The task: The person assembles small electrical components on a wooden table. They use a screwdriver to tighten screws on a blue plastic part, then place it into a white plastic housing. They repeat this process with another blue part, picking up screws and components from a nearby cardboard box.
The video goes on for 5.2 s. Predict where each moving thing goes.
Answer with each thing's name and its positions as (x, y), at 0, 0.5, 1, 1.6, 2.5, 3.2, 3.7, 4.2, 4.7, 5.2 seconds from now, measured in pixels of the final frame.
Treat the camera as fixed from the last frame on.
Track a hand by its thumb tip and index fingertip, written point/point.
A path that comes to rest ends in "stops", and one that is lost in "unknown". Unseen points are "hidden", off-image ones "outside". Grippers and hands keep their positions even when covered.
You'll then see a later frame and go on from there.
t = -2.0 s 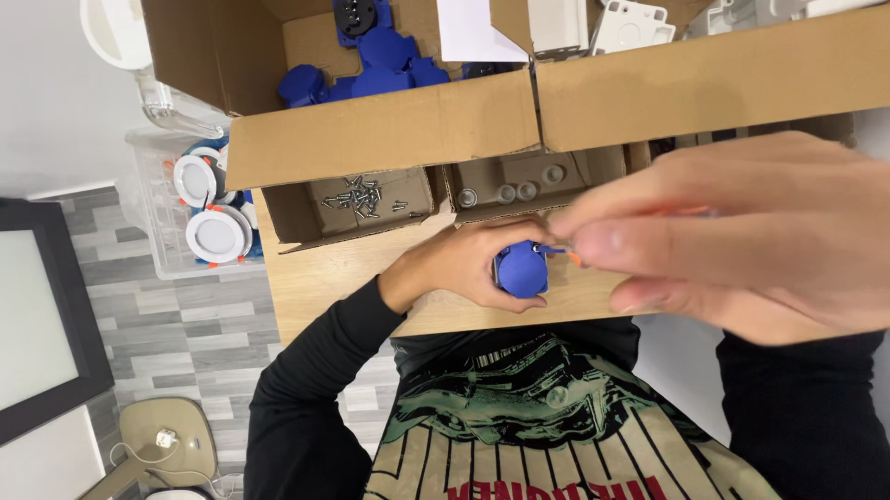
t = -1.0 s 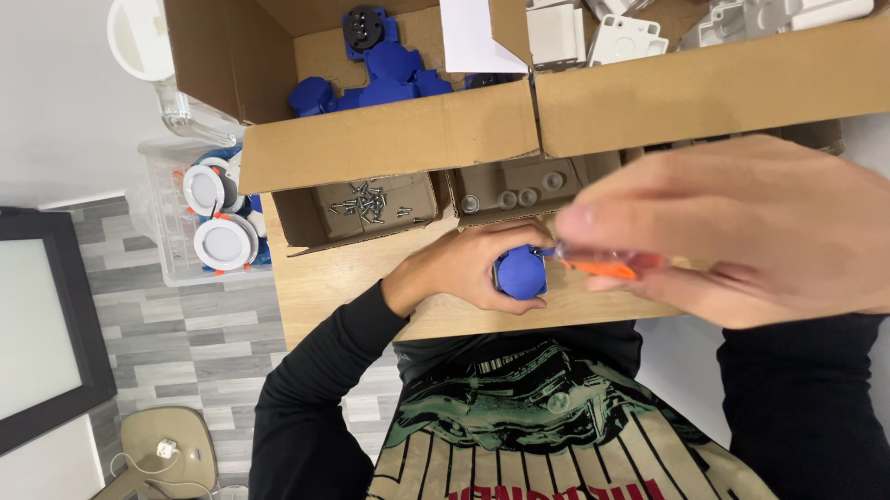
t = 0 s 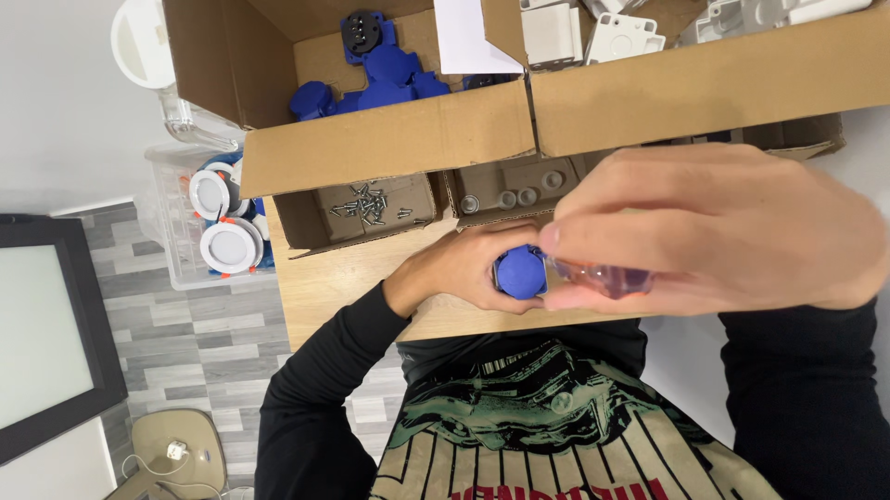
orange-handled screwdriver: (595, 275) (582, 254) (609, 277) (619, 287) (629, 308) (600, 255) (608, 297) (608, 283) (587, 281) (572, 307)
left hand: (536, 311)/(547, 257) (540, 313)/(553, 252) (526, 274)/(549, 256) (529, 275)/(555, 256) (510, 274)/(546, 231) (514, 273)/(564, 250) (528, 281)/(547, 262) (534, 278)/(551, 259) (537, 282)/(545, 264) (538, 284)/(540, 267)
right hand: (570, 300)/(559, 251) (683, 265)/(575, 264) (573, 318)/(549, 240) (649, 304)/(573, 314) (653, 275)/(550, 297) (522, 356)/(534, 259) (590, 293)/(554, 284) (552, 400)/(542, 305) (597, 288)/(551, 311) (541, 307)/(556, 263)

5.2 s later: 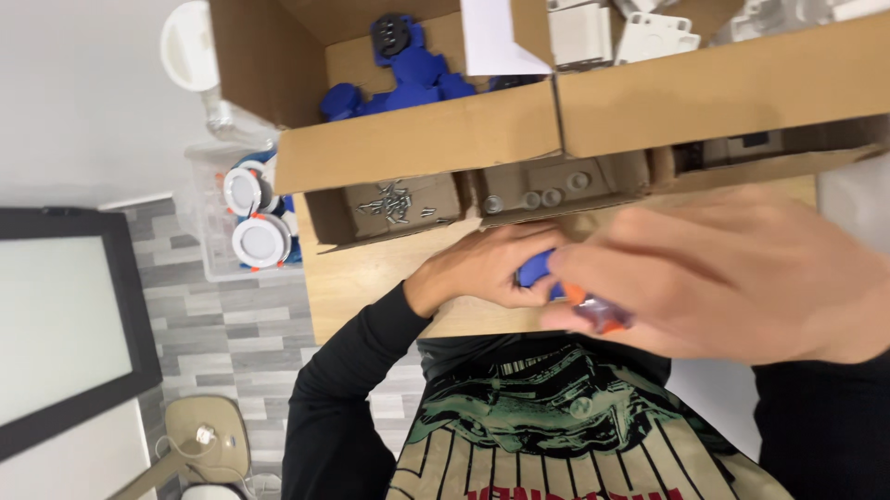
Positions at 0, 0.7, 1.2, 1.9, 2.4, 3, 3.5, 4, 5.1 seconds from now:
orange-handled screwdriver: (590, 304) (497, 217) (465, 199) (657, 202) (713, 261) (726, 276) (736, 280) (760, 305) (681, 305)
blue socket with white housing: (538, 275) (548, 274) (548, 276) (534, 299) (534, 282) (534, 282) (534, 282) (538, 282) (539, 296)
small metal screw: hidden hidden hidden (404, 226) (467, 269) (495, 288) (511, 297) (562, 312) (565, 307)
left hand: (557, 284)/(560, 267) (548, 282)/(557, 267) (550, 282)/(553, 266) (560, 331)/(572, 315) (471, 291)/(437, 263) (503, 298)/(496, 282) (509, 306)/(510, 294) (554, 318)/(546, 264) (560, 319)/(548, 268)
right hand: (559, 305)/(574, 260) (507, 254)/(507, 215) (464, 220)/(479, 199) (705, 222)/(676, 148) (814, 290)/(774, 230) (812, 286)/(867, 245) (821, 300)/(818, 247) (813, 328)/(768, 259) (606, 314)/(737, 285)

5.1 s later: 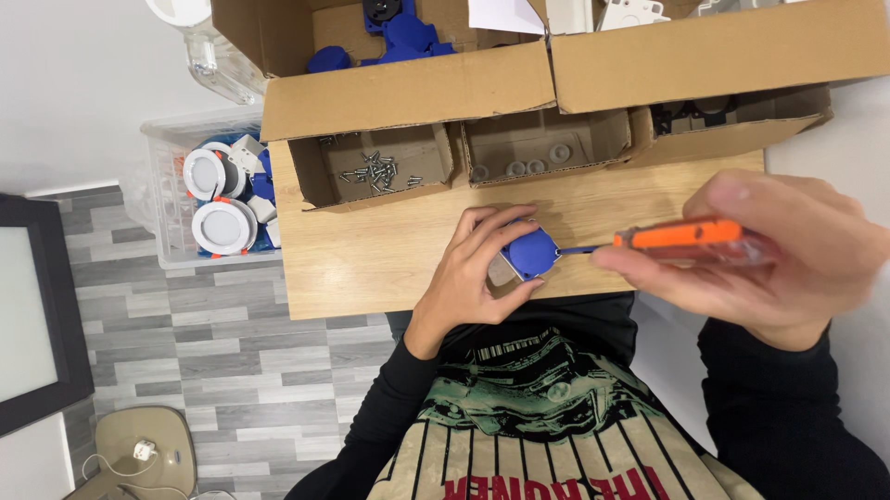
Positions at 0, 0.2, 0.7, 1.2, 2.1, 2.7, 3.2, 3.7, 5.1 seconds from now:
orange-handled screwdriver: (667, 240) (659, 253) (662, 241) (671, 277) (666, 259) (663, 256) (658, 286) (656, 267) (645, 287)
right hand: (597, 257)/(718, 216) (652, 276)/(682, 214) (610, 258)/(683, 202) (712, 279)/(679, 282) (698, 261)/(633, 239) (583, 286)/(677, 223) (679, 298)/(669, 271) (581, 301)/(654, 227) (703, 282)/(661, 284)

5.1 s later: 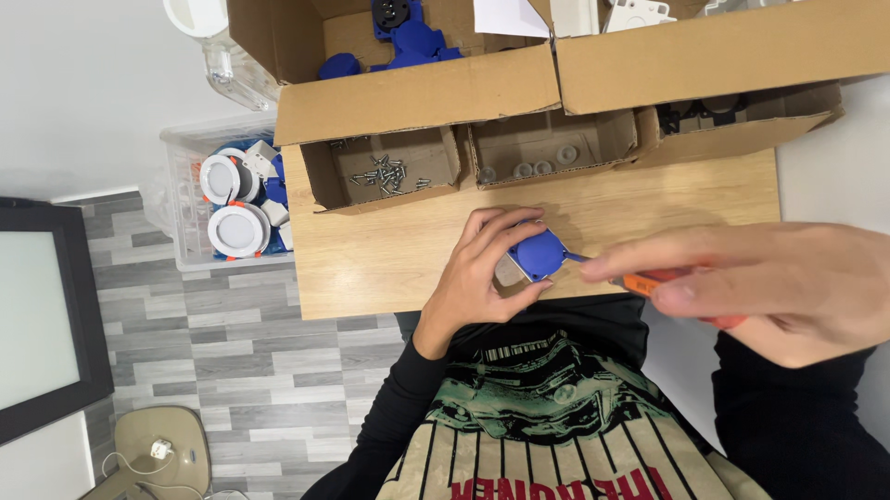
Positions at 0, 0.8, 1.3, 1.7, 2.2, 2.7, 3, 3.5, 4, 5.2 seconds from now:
orange-handled screwdriver: (647, 285) (633, 264) (641, 263) (641, 245) (666, 189) (456, 150) (449, 145) (533, 152) (613, 152) (682, 218)
blue socket with white housing: (535, 256) (537, 254) (536, 254) (535, 254) (534, 251) (525, 255) stops
small metal screw: hidden hidden hidden hidden hidden hidden hidden (369, 161) (410, 153) (474, 248)
left hand: (554, 282)/(543, 227) (554, 281)/(542, 227) (555, 284)/(542, 228) (556, 286)/(538, 225) (554, 292)/(524, 218) (543, 284)/(512, 223) (539, 279)/(515, 222) (532, 281)/(502, 221) (506, 262)/(486, 217) (473, 252)/(472, 247)
right hand: (707, 279)/(660, 280) (641, 310)/(632, 268) (615, 301)/(643, 241) (595, 270)/(651, 193) (715, 200)/(696, 186) (466, 166)/(479, 145) (460, 161)/(479, 142) (568, 157)/(618, 130) (662, 151)/(715, 128) (773, 217)/(770, 172)

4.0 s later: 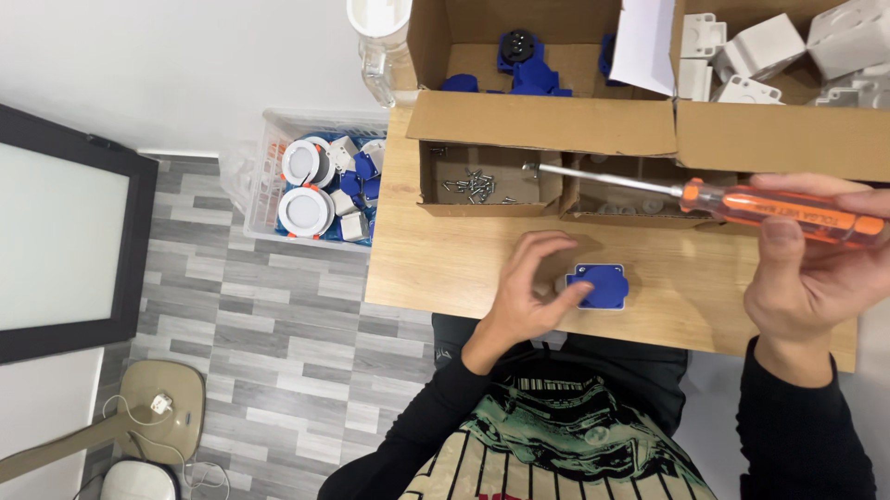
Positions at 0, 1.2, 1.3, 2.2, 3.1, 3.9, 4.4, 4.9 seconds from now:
orange-handled screwdriver: (730, 203) (771, 282) (790, 288) (793, 313) (769, 313) (748, 323) (737, 342) (739, 324)
small metal screw: (530, 167) (559, 266) (576, 284) (636, 295) (639, 290) (643, 293) (633, 297) (645, 291)
left hand: (585, 287)/(572, 242) (557, 270)/(560, 264) (578, 296)/(577, 279) (606, 320)/(621, 268) (607, 324)/(622, 269) stops
right hand: (782, 210)/(841, 198) (871, 297)/(872, 255) outside/(838, 257) (813, 331)/(784, 269) (749, 333)/(812, 290) (687, 309)/(809, 334) (777, 353)/(706, 340) (657, 343)/(779, 336)

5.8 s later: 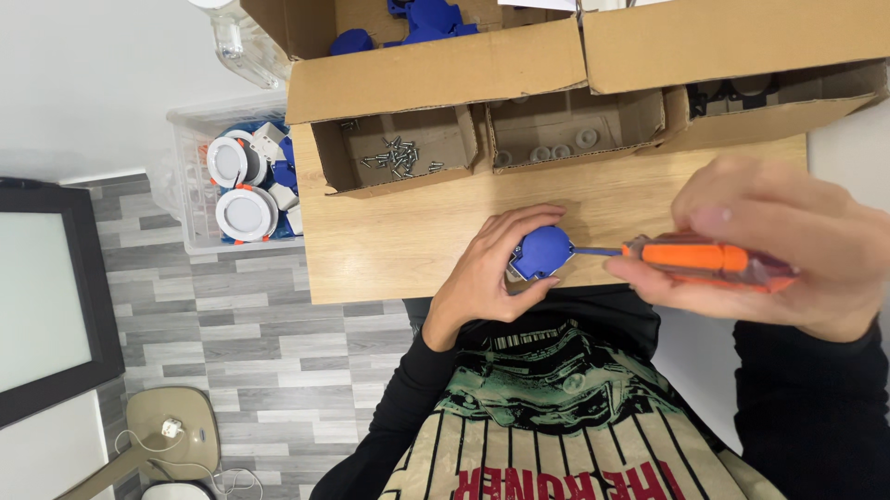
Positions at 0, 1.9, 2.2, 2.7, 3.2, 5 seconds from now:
orange-handled screwdriver: (679, 258) (656, 279) (648, 275) (658, 302) (636, 267) (643, 274)
right hand: (623, 278)/(698, 237) (606, 300)/(667, 267) (569, 319)/(670, 273) (708, 312)/(631, 302) (579, 307)/(659, 266) (598, 311)/(640, 238)

